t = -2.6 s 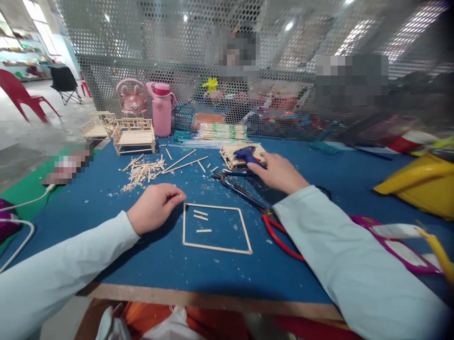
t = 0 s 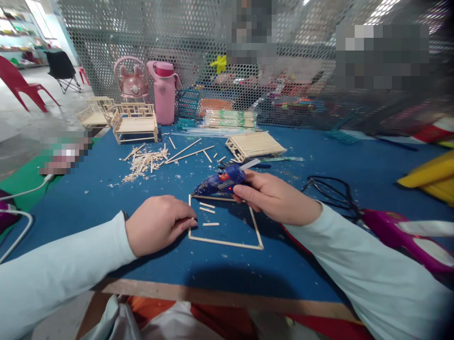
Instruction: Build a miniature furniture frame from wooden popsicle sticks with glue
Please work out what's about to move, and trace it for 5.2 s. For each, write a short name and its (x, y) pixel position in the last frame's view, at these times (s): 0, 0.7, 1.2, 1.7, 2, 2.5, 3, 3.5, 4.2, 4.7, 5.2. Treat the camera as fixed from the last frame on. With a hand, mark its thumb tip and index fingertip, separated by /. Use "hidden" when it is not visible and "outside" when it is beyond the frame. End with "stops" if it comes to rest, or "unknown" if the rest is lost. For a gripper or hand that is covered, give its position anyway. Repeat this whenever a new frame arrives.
blue hot glue gun: (224, 180) (254, 152) (268, 142) (267, 143) (259, 147) (258, 148) (262, 149) stops
short wooden stick: hidden (183, 188) (189, 190) (189, 191) (189, 191) (189, 191) (190, 190) (189, 195) (190, 198) stops
left hand: (196, 222)/(196, 224) (185, 183)/(188, 182) (190, 186)/(194, 184) (190, 188)/(196, 186) (190, 189)/(196, 187) (191, 189)/(196, 187) (172, 189)/(184, 174) (195, 222)/(193, 212) (203, 240)/(197, 229) (204, 242)/(200, 230) (206, 242)/(200, 233)
right hand: (231, 186)/(234, 197) (258, 155)/(251, 161) (264, 153)/(270, 144) (261, 151)/(269, 139) (255, 155)/(256, 145) (256, 158)/(255, 142) (229, 173)/(216, 173) (190, 187)/(187, 187) (191, 190)/(185, 192) (193, 190)/(189, 193) (193, 189)/(190, 195)

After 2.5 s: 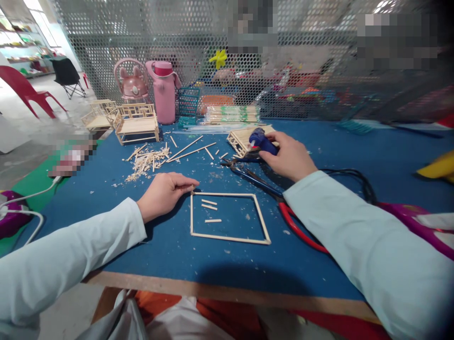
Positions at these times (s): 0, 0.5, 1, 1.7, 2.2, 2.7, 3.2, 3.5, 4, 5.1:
rectangular wooden stick frame: (228, 216) (228, 216) (226, 218) (228, 220) (230, 220) (231, 220) (231, 220) (231, 220) (226, 216) (218, 220)
short wooden stick: (192, 189) (193, 188) (192, 193) (193, 196) (195, 196) (196, 196) (196, 197) (195, 196) (195, 188) (201, 179)
left hand: (193, 186)/(199, 185) (175, 187)/(186, 172) (198, 219)/(196, 209) (206, 237)/(201, 226) (207, 239)/(203, 228) (209, 239)/(204, 230) (209, 238)/(204, 230) (209, 238)/(205, 230) (204, 233)/(201, 227) (185, 210)/(177, 205)
right hand: (260, 153)/(258, 138) (230, 169)/(218, 169) (193, 185)/(189, 185) (194, 188)/(188, 190) (195, 188)/(192, 191) (195, 187)/(193, 193) (195, 187)/(194, 193) (195, 188)/(193, 194) (243, 177)/(240, 178) (243, 208)/(247, 214)

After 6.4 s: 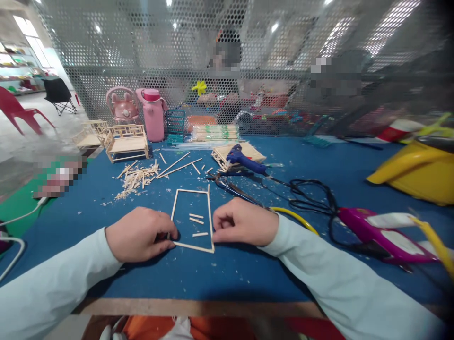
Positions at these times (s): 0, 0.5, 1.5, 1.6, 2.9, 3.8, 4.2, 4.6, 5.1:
rectangular wooden stick frame: (192, 219) (188, 214) (187, 213) (187, 213) (189, 206) (185, 205) (180, 197) stops
short wooden stick: (200, 234) (200, 234) (191, 234) (185, 221) (190, 209) stops
left hand: (172, 244)/(176, 242) (169, 234)/(169, 236) (171, 233)/(171, 235) (171, 233)/(171, 235) (167, 214)/(168, 222) (159, 199)/(158, 197) (158, 185)/(159, 185) (177, 206)/(176, 208) (184, 215)/(184, 216)
right hand: (212, 240)/(221, 238) (209, 229)/(214, 231) (194, 230)/(195, 221) (193, 216)/(194, 213) (223, 191)/(212, 188) (226, 192)/(225, 194) (220, 184)/(215, 190) (209, 198)/(206, 197) (211, 200)/(210, 199)

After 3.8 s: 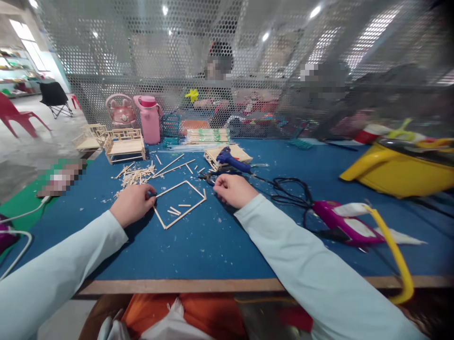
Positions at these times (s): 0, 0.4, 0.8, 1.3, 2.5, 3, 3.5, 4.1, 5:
left hand: (155, 197)/(155, 195) (154, 183)/(155, 184) (172, 202)/(171, 204) (178, 210)/(178, 212) (176, 206)/(176, 212) (175, 207)/(176, 212) (169, 195)/(171, 194) (171, 197)/(173, 197) (160, 187)/(160, 186)
right hand: (216, 189)/(215, 191) (210, 182)/(207, 187) (201, 194)/(198, 194) (202, 196)/(202, 195) (203, 196)/(202, 198) (211, 194)/(200, 186) (202, 198)/(200, 198) (202, 196)/(200, 198) (219, 173)/(226, 187)

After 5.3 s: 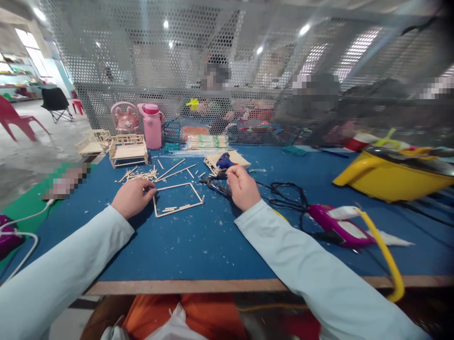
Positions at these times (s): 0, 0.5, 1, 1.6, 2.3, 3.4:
rectangular wooden stick frame: (177, 199) (178, 199) (178, 199) (183, 202) (186, 203) (188, 203)
short wooden stick: (203, 198) (203, 198) (204, 198) (209, 202) (213, 202) (213, 201)
left hand: (156, 189)/(155, 189) (158, 191)/(157, 190) (154, 192)/(158, 192) (159, 197)/(162, 194) (165, 193)/(166, 192) (179, 192)/(182, 195)
right hand: (230, 174)/(227, 175) (234, 172)/(227, 173) (240, 170)/(241, 165) (256, 166)/(252, 167) (250, 171)/(246, 172) (247, 169)/(241, 163)

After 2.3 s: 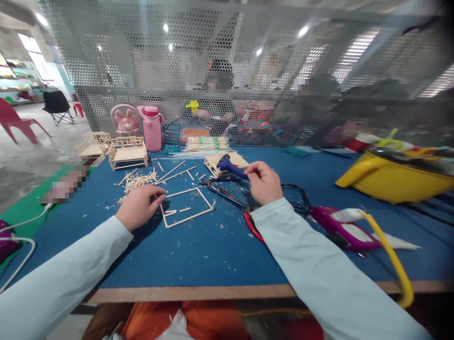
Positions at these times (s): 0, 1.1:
left hand: (165, 196)/(166, 194) (179, 195)/(182, 197)
right hand: (251, 173)/(247, 174) (247, 171)/(242, 165)

